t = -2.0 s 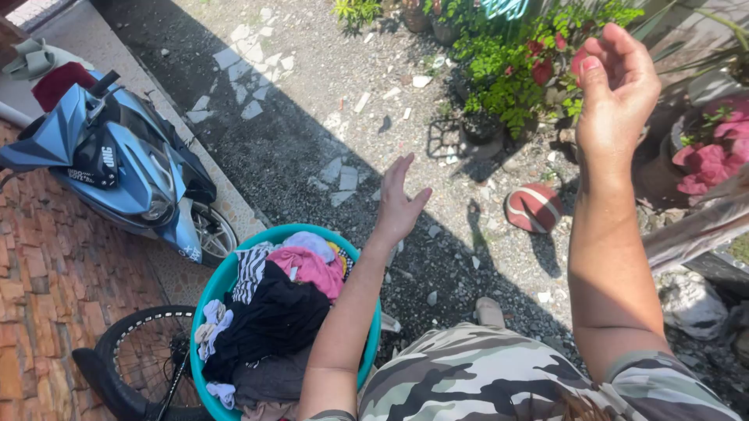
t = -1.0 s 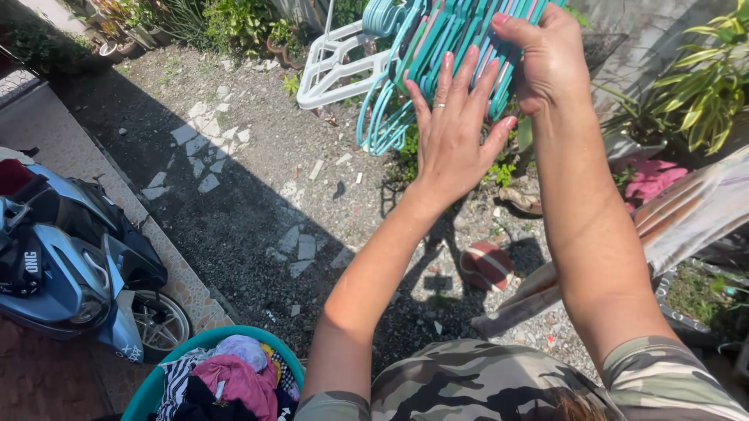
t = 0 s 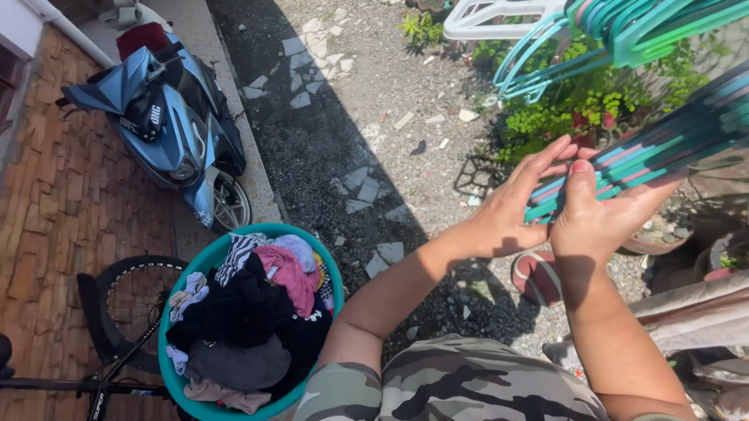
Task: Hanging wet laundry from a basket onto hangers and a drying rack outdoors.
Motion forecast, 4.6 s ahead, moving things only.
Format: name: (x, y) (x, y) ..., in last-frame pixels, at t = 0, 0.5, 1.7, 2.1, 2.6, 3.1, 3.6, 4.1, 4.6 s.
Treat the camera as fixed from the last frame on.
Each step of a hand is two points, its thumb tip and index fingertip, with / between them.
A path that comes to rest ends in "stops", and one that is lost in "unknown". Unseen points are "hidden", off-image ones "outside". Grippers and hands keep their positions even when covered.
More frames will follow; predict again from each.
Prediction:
bunch of plastic hangers: (655, 152) (313, 157) (233, 282) (252, 283) (236, 291) (246, 293) (250, 279) (253, 271) (241, 282)
black shirt: (234, 310) (234, 310) (234, 310) (234, 310) (234, 310) (234, 310) (234, 310) (234, 310) (219, 331)
small lavender sock: hidden hidden hidden hidden hidden (172, 334) (209, 318) (184, 289) (168, 307)
black garment: (302, 339) (302, 339) (302, 339) (256, 324) (240, 353) (248, 350) (234, 361) stops
left hand: (554, 230)/(561, 138) (366, 276)/(359, 245) (274, 327)/(238, 299) (231, 335)/(223, 329) (220, 360)/(216, 355) (236, 347)/(238, 337) (210, 322)/(204, 323) (195, 284)/(167, 285) (247, 348)/(236, 336)
right hand: (583, 165)/(665, 147) (316, 260)/(322, 227) (264, 304)/(259, 288) (265, 301)/(252, 283) (252, 309)/(240, 296) (258, 309)/(244, 296) (261, 300)/(254, 290) (265, 291)/(261, 280) (247, 301)/(237, 286)

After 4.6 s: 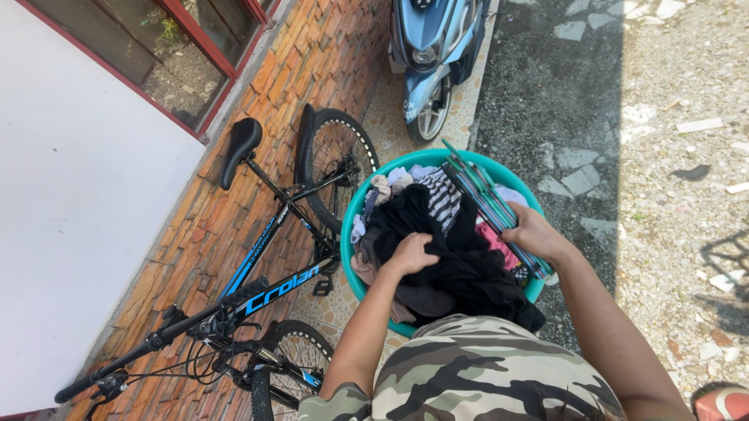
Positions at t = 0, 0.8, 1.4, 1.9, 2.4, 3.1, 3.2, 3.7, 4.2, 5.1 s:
bunch of plastic hangers: (489, 208) (453, 217) (480, 217) (464, 208) (467, 222) (423, 191) stops
black shirt: (415, 222) (366, 250) (379, 191) (358, 208) (368, 212) (562, 272) (602, 299) outside outside outside
teal plastic hanger: hidden hidden hidden (453, 210) (477, 223) (630, 210) (674, 221) outside outside outside
pink plastic hanger: hidden (449, 192) (483, 209) (476, 207) (453, 200) (423, 191) stops
left hand: (437, 259)/(431, 240) (321, 215)/(326, 188) (311, 165)/(299, 135) (303, 180)/(292, 157) (317, 176)/(316, 157) (459, 147)/(499, 145) (495, 149)/(535, 156) (702, 306)/(710, 268) (703, 250)/(724, 258) (702, 262)/(741, 253)
right hand: (500, 238)/(494, 214) (464, 245)/(461, 236) (470, 259)/(472, 234) (464, 232)/(462, 227) (473, 234)/(463, 222) (582, 249)/(600, 216) (621, 266)/(633, 247) outside outside outside

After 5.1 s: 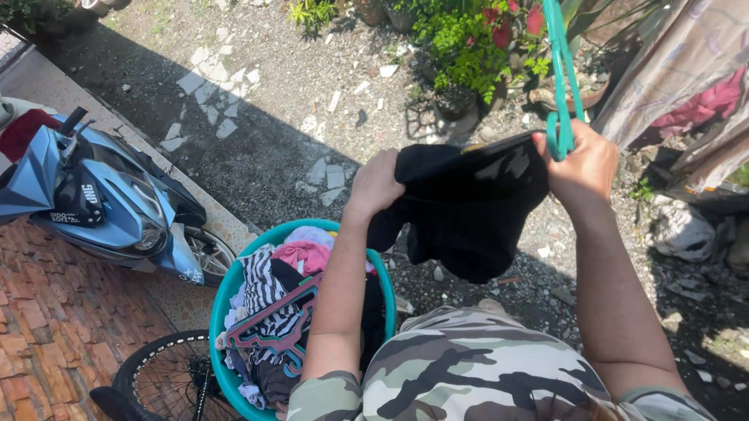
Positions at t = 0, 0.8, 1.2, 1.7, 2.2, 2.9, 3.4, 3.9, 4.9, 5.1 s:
black shirt: (468, 205) (477, 207) (480, 219) (458, 196) (492, 185) (494, 198) (456, 176) (491, 187) (515, 184) (517, 186)
teal plastic hanger: (559, 88) (529, 125) (521, 147) (540, 172) (548, 149) (503, 121) (458, 112) (485, 110) (544, 116) (544, 110)
left hand: (394, 182)/(394, 161) (430, 182)/(447, 164) (428, 156)/(437, 132) (460, 135)/(468, 115) (525, 159)/(533, 149) (468, 110)/(459, 103) (412, 100)/(403, 96) (463, 117)/(455, 112) (512, 119)/(500, 113) (512, 116)/(498, 110)
right hand: (538, 134)/(554, 146) (546, 158)/(544, 152) (528, 169)/(535, 167) (556, 176)/(561, 192) (529, 159)/(526, 180) (507, 206)/(508, 196) (541, 161)/(556, 158) (510, 156)/(510, 139) (594, 129)/(589, 119) (605, 125)/(603, 115)

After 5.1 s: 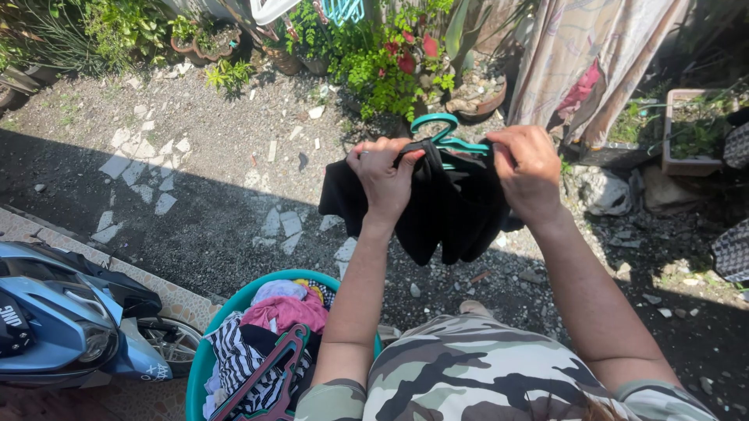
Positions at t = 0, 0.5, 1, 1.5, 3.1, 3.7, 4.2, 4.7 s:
black shirt: (442, 208) (457, 214) (484, 216) (520, 213) outside outside outside outside
teal plastic hanger: (447, 140) (446, 139) (484, 133) (560, 101) outside outside hidden hidden
beige patterned garment: (585, 58) (585, 58) (585, 58) (585, 58) outside outside outside outside
left hand: (423, 149)/(411, 146) (422, 150)/(414, 145) (401, 127)/(400, 126) (483, 121)/(486, 110) outside outside outside (705, 59)/(725, 7)
right hand: (498, 144)/(493, 136) (503, 161)/(496, 144) (527, 158)/(529, 137) (604, 133)/(626, 121) outside outside outside (704, 43)/(714, 6)

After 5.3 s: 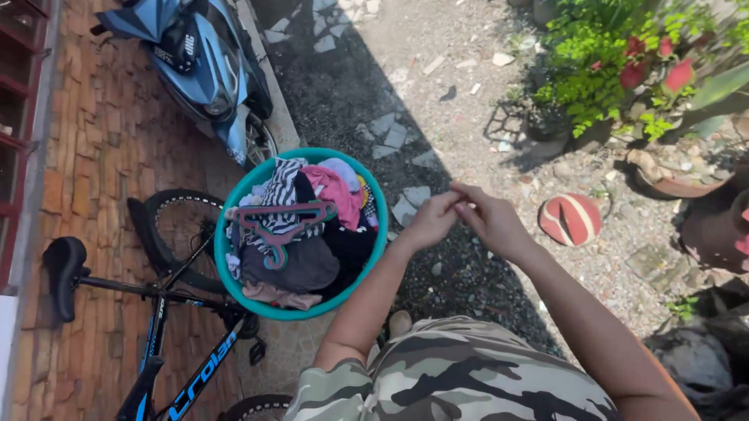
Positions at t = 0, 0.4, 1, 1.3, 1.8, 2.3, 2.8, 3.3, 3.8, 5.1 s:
bunch of plastic hangers: (279, 225) (279, 225) (269, 223) (255, 207) (270, 169) (248, 173) (210, 179) (231, 206) (280, 154) (280, 154)
black and white striped garment: (283, 196) (283, 196) (283, 196) (283, 196) (262, 231) (210, 260) (196, 280) (257, 265) (207, 273) (327, 221)
pink plastic hanger: (279, 225) (279, 225) (271, 224) (256, 213) hidden hidden hidden (242, 210) (253, 212) (305, 106)
left hand: (462, 208)/(470, 197) (327, 222)/(332, 216) (255, 242)/(251, 235) (240, 243)/(235, 240) (272, 230)/(259, 222) (158, 276)/(164, 273) (139, 310)/(132, 289) (219, 268)/(214, 260) (146, 278)/(143, 268) (266, 190)/(283, 169)
right hand: (459, 207)/(455, 185) (335, 230)/(321, 210) (303, 225)/(302, 223) (297, 219)/(295, 206) (308, 179)/(316, 172) (293, 180)/(292, 172) (259, 178)/(261, 168) (281, 220)/(284, 211) (279, 228)/(286, 218) (330, 160)/(329, 166)

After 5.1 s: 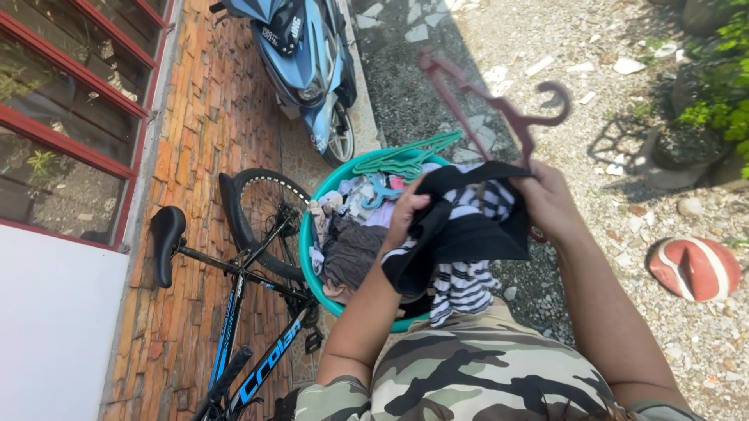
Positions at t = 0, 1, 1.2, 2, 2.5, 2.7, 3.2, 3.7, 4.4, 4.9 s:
black and white striped garment: (462, 234) (693, 290) outside outside outside outside outside outside outside outside
pink plastic hanger: (497, 108) outside outside outside outside outside outside outside outside outside
left hand: (425, 198)/(442, 176) (585, 199)/(592, 189) (657, 166)/(684, 142) outside outside outside outside outside outside outside
right hand: (511, 174)/(505, 180) outside outside outside outside outside outside outside outside outside

